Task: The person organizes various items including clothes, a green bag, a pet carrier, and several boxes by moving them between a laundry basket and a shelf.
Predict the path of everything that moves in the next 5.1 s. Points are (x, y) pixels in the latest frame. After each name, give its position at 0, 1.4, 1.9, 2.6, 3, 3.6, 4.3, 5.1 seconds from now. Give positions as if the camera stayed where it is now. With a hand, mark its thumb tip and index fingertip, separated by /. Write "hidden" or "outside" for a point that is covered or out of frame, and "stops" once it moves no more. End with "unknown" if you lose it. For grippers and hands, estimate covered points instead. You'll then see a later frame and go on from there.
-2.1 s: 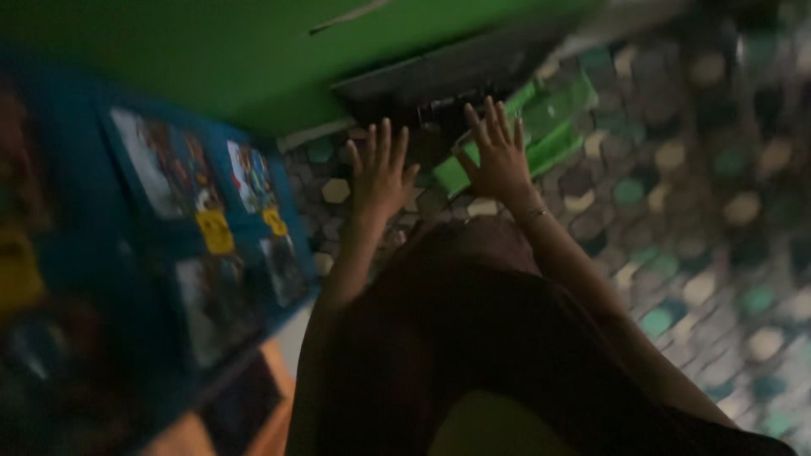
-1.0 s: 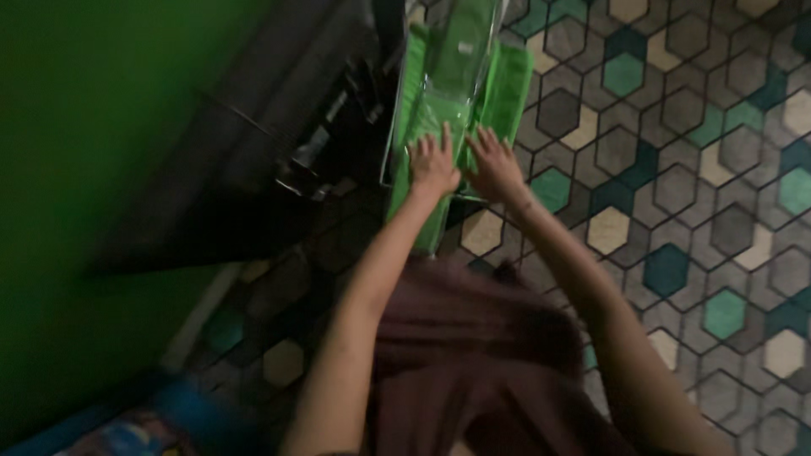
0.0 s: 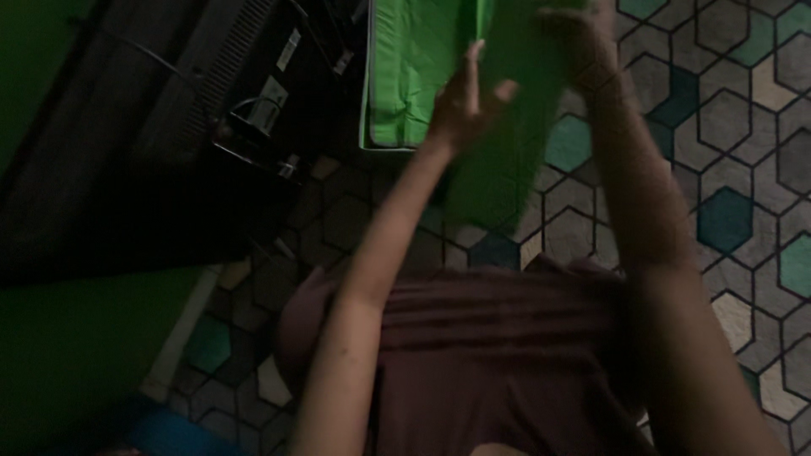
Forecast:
long green panel in clear plastic wrap: (513, 108) (587, 126) (587, 137) (556, 118) (495, 104) (453, 90) (424, 89) (433, 95)
green fabric storage bag: (424, 70) (455, 101) (451, 96) (439, 73) (424, 71) (412, 57) (471, 61) (479, 73)
left hand: (513, 86)/(476, 36) (432, 82)/(466, 62) (466, 93)/(482, 68) (388, 79)/(413, 52) (385, 113)/(371, 92) (360, 82)/(352, 71) (352, 128)/(350, 129) (408, 151)/(413, 147)
right hand: (548, 16)/(549, 6) (677, 43)/(667, 34) (693, 40)/(680, 33) (624, 21)/(611, 16) (528, 33)/(528, 28) (475, 57)/(479, 48) (454, 54)/(479, 27) (522, 57)/(520, 54)

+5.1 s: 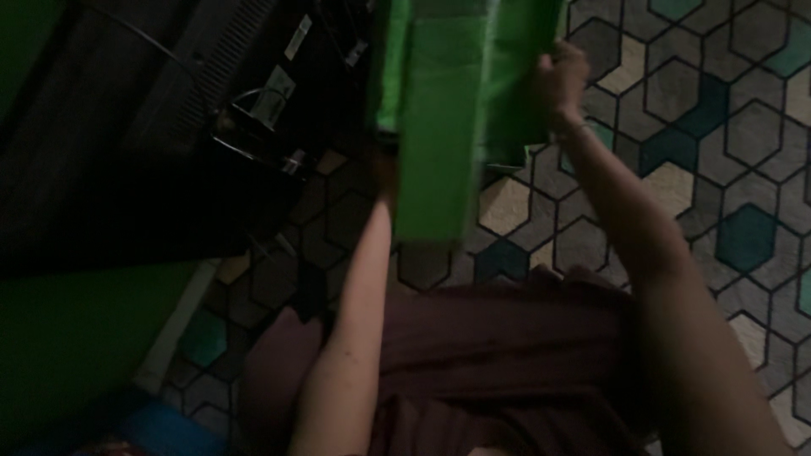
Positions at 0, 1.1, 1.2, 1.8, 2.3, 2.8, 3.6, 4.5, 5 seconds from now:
long green panel in clear plastic wrap: (446, 89) (563, 106) (562, 107) (479, 92) (461, 81) (421, 93) (405, 96) (407, 72) (407, 72)
green fabric storage bag: (501, 70) (626, 78) (628, 80) (540, 76) (517, 66) (478, 93) (465, 91) stops
left hand: (420, 149)/(424, 144) (432, 99)/(403, 96) (434, 91)/(400, 89) (388, 131)/(367, 126) (408, 154)/(397, 147) (362, 147)/(357, 140) (334, 178)/(327, 165) (418, 149)/(380, 77) (507, 101)/(492, 6)
right hand: (548, 55)/(546, 51) (677, 86)/(670, 81) (677, 85)/(670, 82) (581, 70)/(575, 70) (551, 77)/(548, 74) (503, 118)/(501, 110) (483, 125)/(499, 113) (485, 134)/(491, 93) (604, 105)/(620, 49)

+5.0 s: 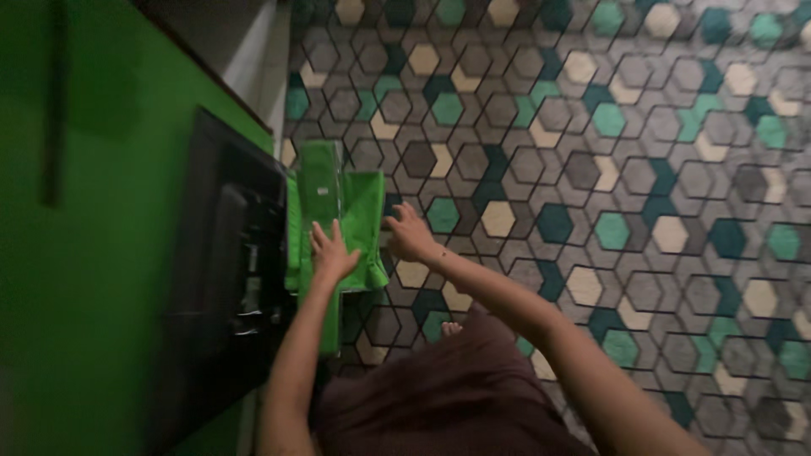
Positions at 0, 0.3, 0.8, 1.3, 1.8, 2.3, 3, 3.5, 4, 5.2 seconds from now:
left hand: (359, 253)/(332, 220) (393, 220)/(364, 177) (513, 76)/(489, 19) outside outside outside outside outside outside outside
right hand: (392, 246)/(387, 223) (465, 226)/(460, 190) (643, 54)/(651, 10) outside outside outside outside outside outside outside

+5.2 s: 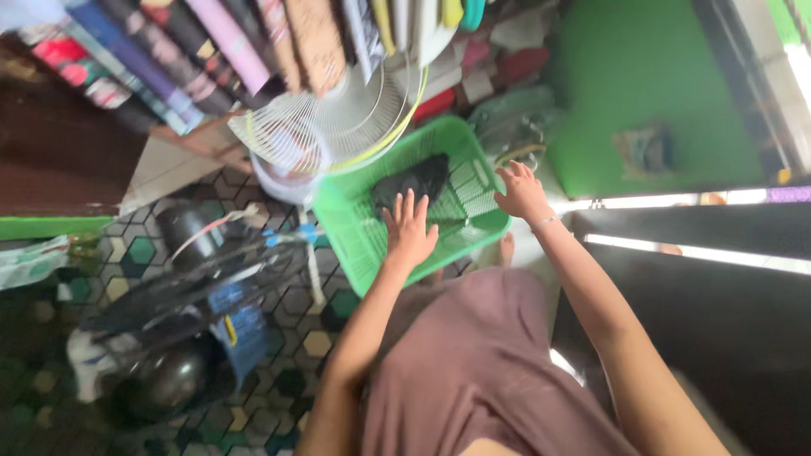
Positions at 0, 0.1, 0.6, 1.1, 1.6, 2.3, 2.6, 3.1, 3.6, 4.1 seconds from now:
mint pet carrier backpack with clear dome: (513, 127) (513, 127) (513, 127) (521, 131) (519, 140) (545, 181) (566, 177) (558, 149) (476, 155) (459, 186)
left hand: (435, 228)/(422, 196) (447, 213)/(435, 182) (482, 181)/(466, 161) (474, 183)/(459, 167) (483, 194)/(466, 178) (511, 203)/(496, 185) (528, 213)/(514, 194) (576, 178)/(517, 146) (496, 187)/(446, 179) (474, 194)/(435, 188)
right hand: (497, 194)/(497, 169) (504, 171)/(501, 149) (511, 111)/(503, 93) (517, 116)/(515, 99) (521, 150)/(519, 142) (558, 172)/(572, 172) (591, 167)/(594, 167) (594, 153)/(584, 151) (488, 176)/(479, 168) (468, 191)/(470, 176)

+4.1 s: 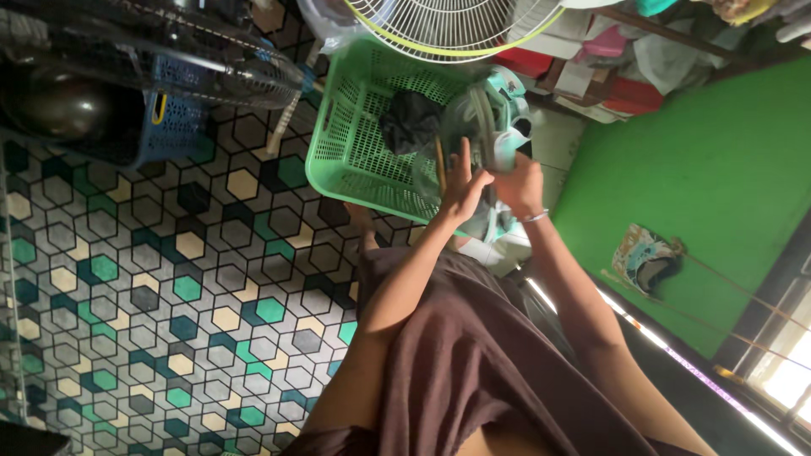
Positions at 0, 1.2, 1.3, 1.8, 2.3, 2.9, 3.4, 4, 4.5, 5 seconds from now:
mint pet carrier backpack with clear dome: (482, 155) (557, 211) (557, 207) (526, 211) (452, 241) (461, 243) (494, 214) (547, 183) (508, 176) (477, 156)
green plastic laundry basket: (387, 133) (387, 133) (387, 133) (387, 133) (422, 145) (348, 164) (347, 164) (347, 164) (314, 187) (310, 192)
left hand: (488, 174)/(460, 137) (489, 207)/(470, 193) (488, 207)/(470, 194) (452, 216)/(444, 203) (381, 241)/(386, 225) (397, 230)/(385, 212) (392, 190)/(387, 176) (438, 184)/(450, 185) (415, 172)/(419, 172) (404, 151)/(376, 152)
right hand: (486, 167)/(499, 155) (607, 235)/(611, 226) (609, 236)/(611, 226) (575, 240)/(575, 234) (479, 280)/(491, 254) (493, 268)/(491, 248) (577, 239)/(554, 226) (642, 214)/(616, 199) (604, 208)/(584, 196) (562, 169)/(558, 171)

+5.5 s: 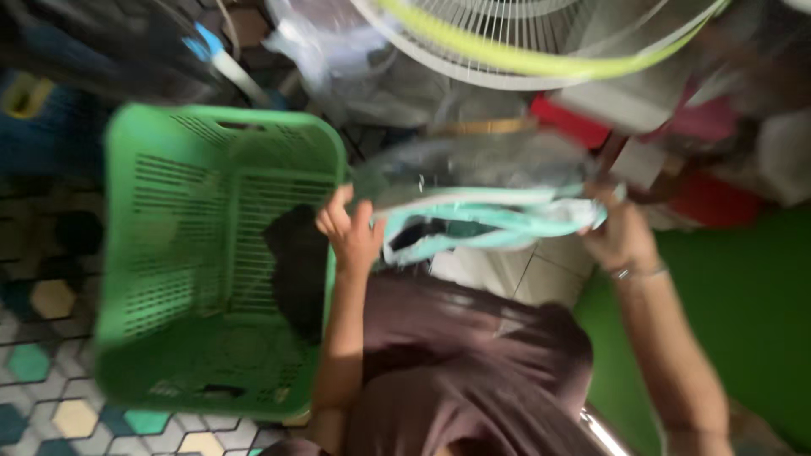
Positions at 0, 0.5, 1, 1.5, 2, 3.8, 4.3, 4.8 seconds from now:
mint pet carrier backpack with clear dome: (479, 196) (432, 172) (432, 164) (429, 152) (436, 117) (449, 100) (438, 94) (438, 94)
left hand: (382, 219)/(367, 208) (360, 178)/(351, 163) (343, 126)/(333, 110) (344, 98)/(333, 90) (325, 57)/(304, 27) (444, 132)/(460, 103) (544, 152)/(554, 133) (563, 153)/(576, 114)
right hand: (594, 187)/(585, 188) (523, 90)/(509, 86) (534, 150)/(526, 156) (525, 193)/(507, 180) (514, 139)/(498, 131) unknown

